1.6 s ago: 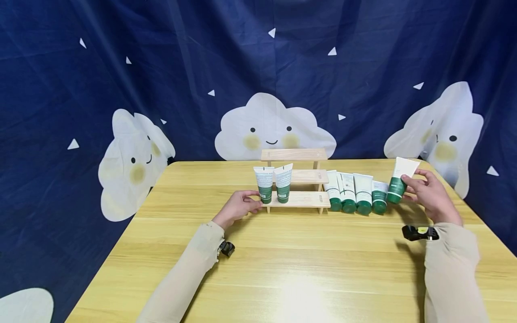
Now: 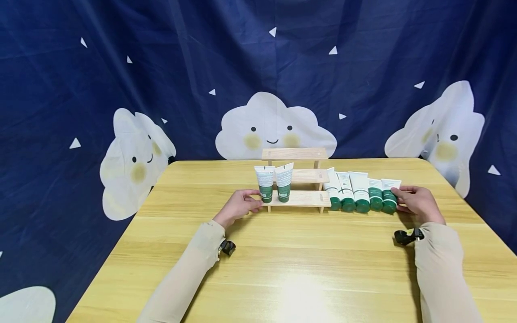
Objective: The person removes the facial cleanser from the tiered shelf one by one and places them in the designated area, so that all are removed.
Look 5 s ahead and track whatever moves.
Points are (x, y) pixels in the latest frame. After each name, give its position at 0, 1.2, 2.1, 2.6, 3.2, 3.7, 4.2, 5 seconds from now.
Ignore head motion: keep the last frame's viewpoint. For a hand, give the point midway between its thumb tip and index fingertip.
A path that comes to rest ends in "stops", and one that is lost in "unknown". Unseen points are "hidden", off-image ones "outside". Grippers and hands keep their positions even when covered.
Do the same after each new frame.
white and green cleanser tube: (284, 183) (284, 183) (284, 183) (284, 183) (285, 184) (286, 184) (294, 175) (357, 151)
right hand: (397, 190) (382, 171) (317, 167) (290, 179) (287, 183) (287, 185) (296, 176) (359, 150)

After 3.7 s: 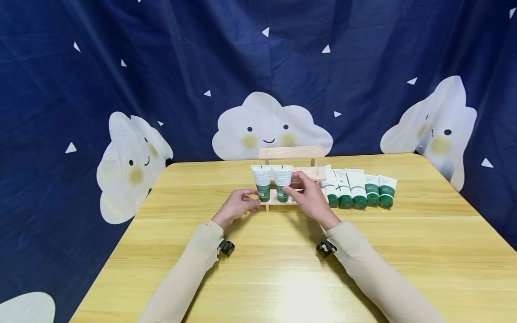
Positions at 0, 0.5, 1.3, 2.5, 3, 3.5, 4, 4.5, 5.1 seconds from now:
white and green cleanser tube: (283, 183) (291, 174) (352, 148) (407, 173) (403, 188) (403, 193) stops
right hand: (284, 184) (293, 175) (354, 147) (408, 170) (409, 183) (410, 190) (411, 190) (409, 169) (360, 146)

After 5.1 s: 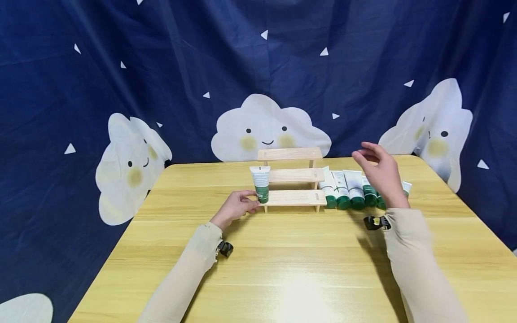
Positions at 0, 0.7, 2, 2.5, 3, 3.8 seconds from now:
white and green cleanser tube: (261, 184) (261, 184) (261, 184) (263, 183) (284, 168) (337, 143)
right hand: (358, 148) (294, 168) (262, 186) (264, 185) (284, 171) (339, 146)

